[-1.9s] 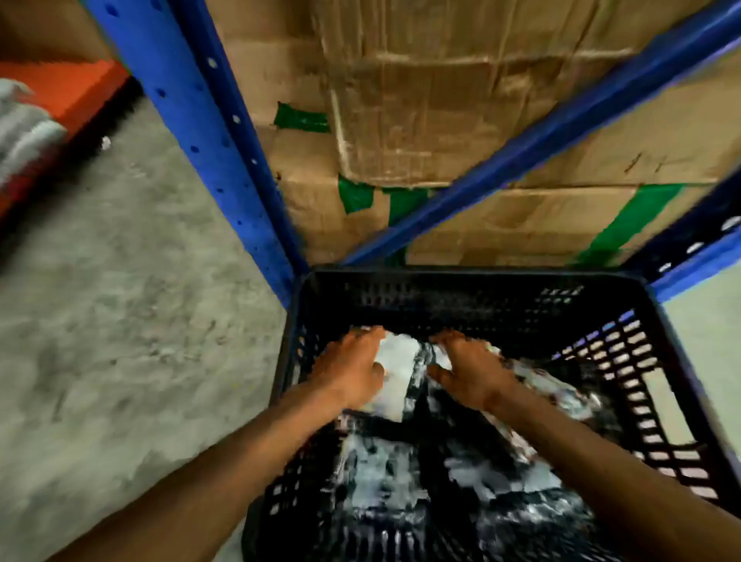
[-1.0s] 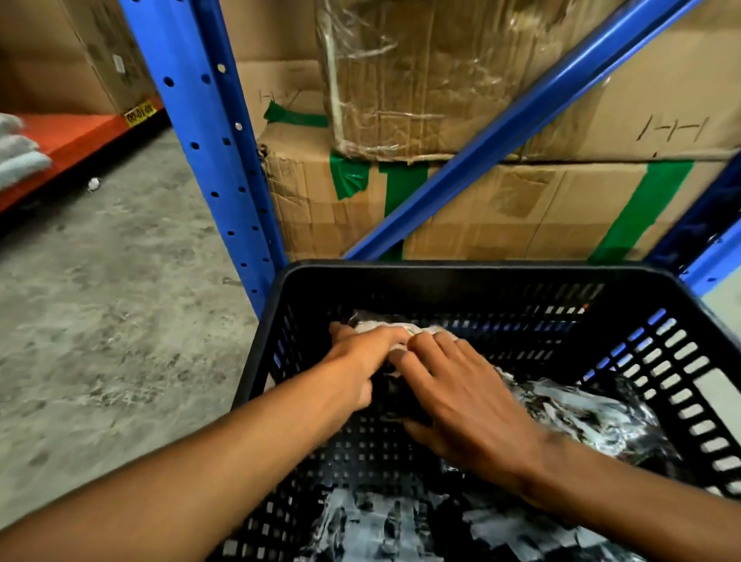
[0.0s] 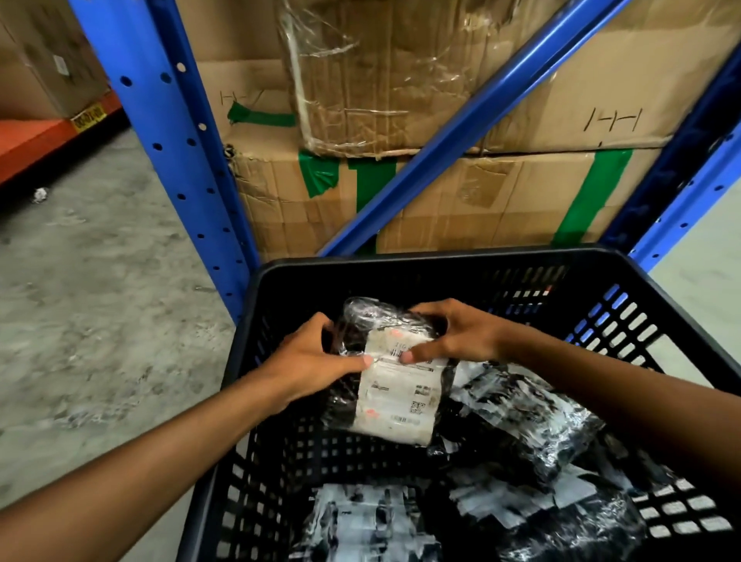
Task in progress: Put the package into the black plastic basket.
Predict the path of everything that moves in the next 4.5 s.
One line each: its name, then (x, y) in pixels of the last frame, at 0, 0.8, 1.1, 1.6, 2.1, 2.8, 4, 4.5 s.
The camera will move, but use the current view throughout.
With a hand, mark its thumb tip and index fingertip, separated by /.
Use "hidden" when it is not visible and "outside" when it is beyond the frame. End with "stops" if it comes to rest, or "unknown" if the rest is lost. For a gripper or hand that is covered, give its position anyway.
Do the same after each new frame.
black wrapped package with barcode label: (388, 373) (358, 426) (359, 426) (356, 413) (354, 400) (354, 400) hidden hidden
black wrapped package with large white label: (365, 527) (365, 527) (365, 527) (365, 527) (363, 518) (369, 388) (348, 404) (353, 405)
left hand: (374, 362)/(344, 345) (358, 442)/(334, 391) (328, 471)/(342, 385) (329, 447)/(347, 395) (337, 481)/(366, 441) (349, 373)/(359, 338) (319, 390)/(307, 369) (326, 389)/(320, 360)
right hand: (399, 357)/(394, 327) (379, 435)/(357, 365) (403, 467)/(356, 371) (385, 467)/(369, 404) (377, 463)/(369, 452) (411, 393)/(391, 351) (368, 384)/(376, 362) (379, 382)/(391, 374)

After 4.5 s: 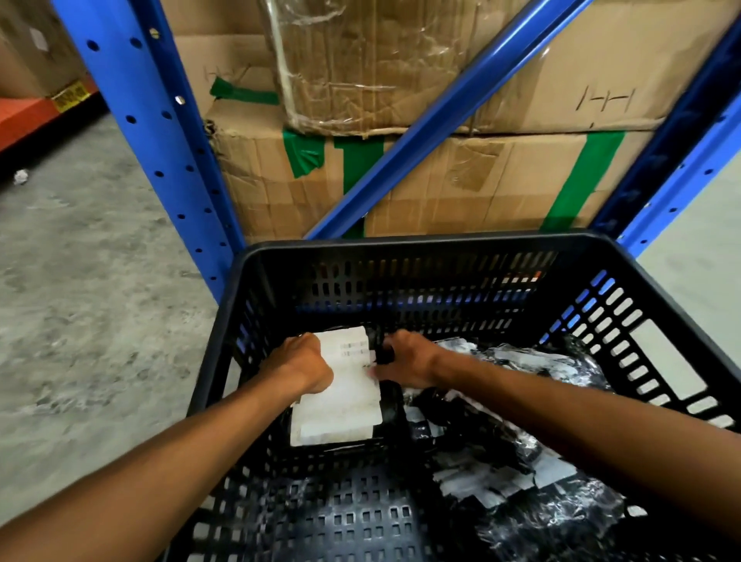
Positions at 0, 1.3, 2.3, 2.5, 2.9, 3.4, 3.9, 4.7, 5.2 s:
black wrapped package with large white label: (339, 388) (331, 439) (331, 439) (331, 439) (331, 439) (331, 439) (331, 439) hidden hidden
black wrapped package with stained label: (533, 377) (405, 416) (369, 355) (360, 356) (354, 353) (338, 367) (334, 370) (332, 360) (332, 360)
black wrapped package with QR label: (452, 350) (452, 350) (452, 350) (452, 350) (452, 350) (452, 350) (452, 350) (453, 395) (440, 359)
left hand: (313, 373)/(308, 344) (438, 356)/(420, 354) (366, 335)/(328, 319) (353, 337)/(333, 331) (349, 336)/(321, 327) (318, 366)/(312, 347) (315, 366)/(309, 346) (463, 359)/(454, 360) (468, 352)/(426, 341)
right hand: (367, 367)/(379, 359) (443, 305)/(431, 316) (392, 301)/(409, 288) (382, 302)/(400, 290) (378, 303)/(397, 286) (350, 316)/(384, 312) (342, 323)/(380, 309) (463, 353)/(469, 359) (491, 268)/(473, 319)

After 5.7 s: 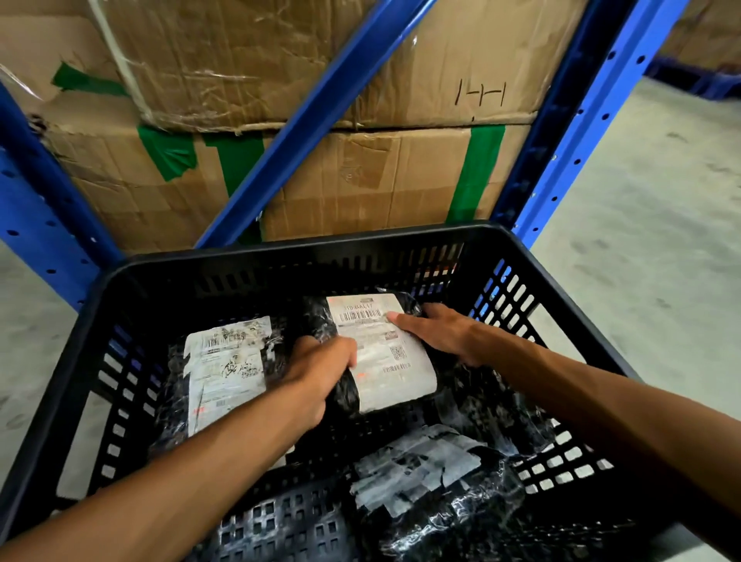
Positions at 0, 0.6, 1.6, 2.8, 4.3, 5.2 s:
black wrapped package with QR label: (373, 352) (372, 386) (376, 433) (376, 433) (376, 433) hidden
black wrapped package with printed shipping label: (496, 406) (496, 406) (453, 354) (400, 343) (377, 366) (355, 382)
black wrapped package with handwritten label: (434, 487) (434, 487) (434, 487) (434, 487) (434, 487) (414, 476)
left hand: (357, 354)/(340, 351) (360, 385)/(336, 371) (493, 370)/(456, 321) (379, 326)/(360, 344) (348, 373)/(319, 321) (419, 500)/(415, 432)
right hand: (384, 312)/(400, 324) (377, 362)/(391, 362) (420, 283)/(434, 250) (406, 282)/(429, 274) (406, 377)/(416, 372) (424, 491)/(400, 458)

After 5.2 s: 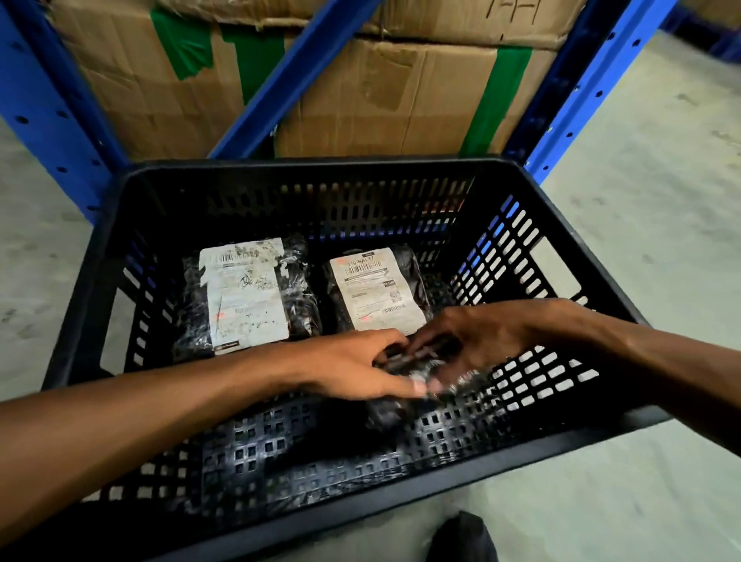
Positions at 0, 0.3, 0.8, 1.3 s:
black wrapped package with handwritten label: (417, 380) (401, 356) (416, 307) (384, 286)
left hand: (423, 393)/(418, 346) (391, 372)/(384, 320) (372, 249)/(349, 243) (361, 283)/(321, 243)
right hand: (426, 390)/(404, 368) (424, 359)/(401, 323) (436, 272)/(422, 247) (390, 250)/(403, 258)

